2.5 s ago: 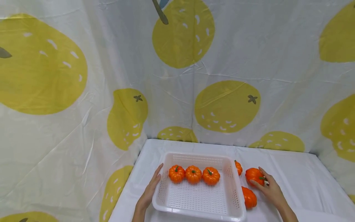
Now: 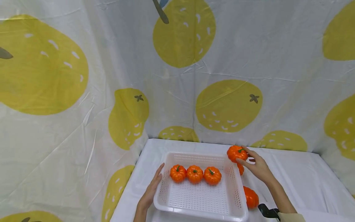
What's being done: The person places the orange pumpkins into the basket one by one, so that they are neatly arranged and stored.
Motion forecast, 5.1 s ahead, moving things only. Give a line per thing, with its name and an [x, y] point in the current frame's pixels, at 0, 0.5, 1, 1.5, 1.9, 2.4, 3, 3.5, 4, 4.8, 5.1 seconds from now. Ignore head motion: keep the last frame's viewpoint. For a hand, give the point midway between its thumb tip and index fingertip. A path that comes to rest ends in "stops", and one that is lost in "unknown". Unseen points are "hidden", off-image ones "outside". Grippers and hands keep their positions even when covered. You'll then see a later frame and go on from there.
small orange pumpkin: [237, 154] [209, 158] [190, 173] [181, 182] [178, 190] [178, 196] [177, 197] stops
right hand: [244, 154] [215, 157] [194, 171] [184, 182] [182, 189] [182, 195] [184, 195] [184, 193] [195, 183] [248, 162] [253, 166]

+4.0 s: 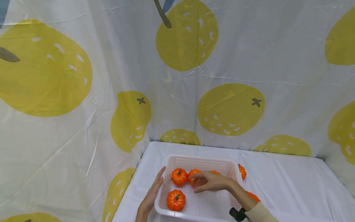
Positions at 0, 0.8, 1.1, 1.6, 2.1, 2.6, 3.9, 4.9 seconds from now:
small orange pumpkin: [242, 172] [242, 172] [242, 172] [242, 172] [242, 171] [242, 171] [256, 177] [255, 178]
right hand: [196, 186] [251, 166] [256, 170] [250, 172] [245, 172] [245, 172] [263, 178] [264, 178]

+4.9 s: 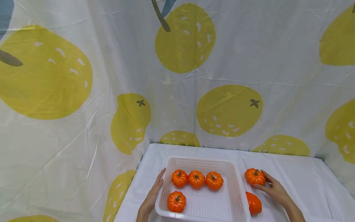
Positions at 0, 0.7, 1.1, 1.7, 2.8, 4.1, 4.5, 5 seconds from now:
small orange pumpkin: [255, 178] [256, 176] [256, 172] [251, 162] [224, 157] [207, 184] [202, 191] [201, 199]
right hand: [263, 178] [264, 176] [265, 172] [259, 163] [232, 157] [212, 184] [208, 191] [206, 198]

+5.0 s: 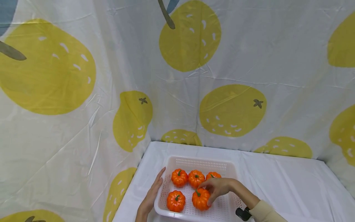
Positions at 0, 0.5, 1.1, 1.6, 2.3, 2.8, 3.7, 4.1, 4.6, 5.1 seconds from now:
right hand: [206, 199] [207, 200] [212, 203] [209, 200] [242, 182] [264, 194] [255, 203] [259, 203] [261, 201] [265, 201]

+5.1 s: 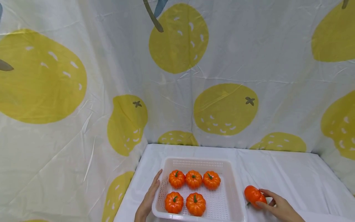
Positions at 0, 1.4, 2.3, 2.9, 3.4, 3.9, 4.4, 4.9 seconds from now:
small orange pumpkin: [255, 197] [257, 195] [259, 196] [254, 189] [250, 172] [238, 170] [225, 180] [217, 189]
right hand: [262, 197] [262, 196] [272, 198] [260, 188] [256, 172] [243, 170] [230, 178] [221, 189]

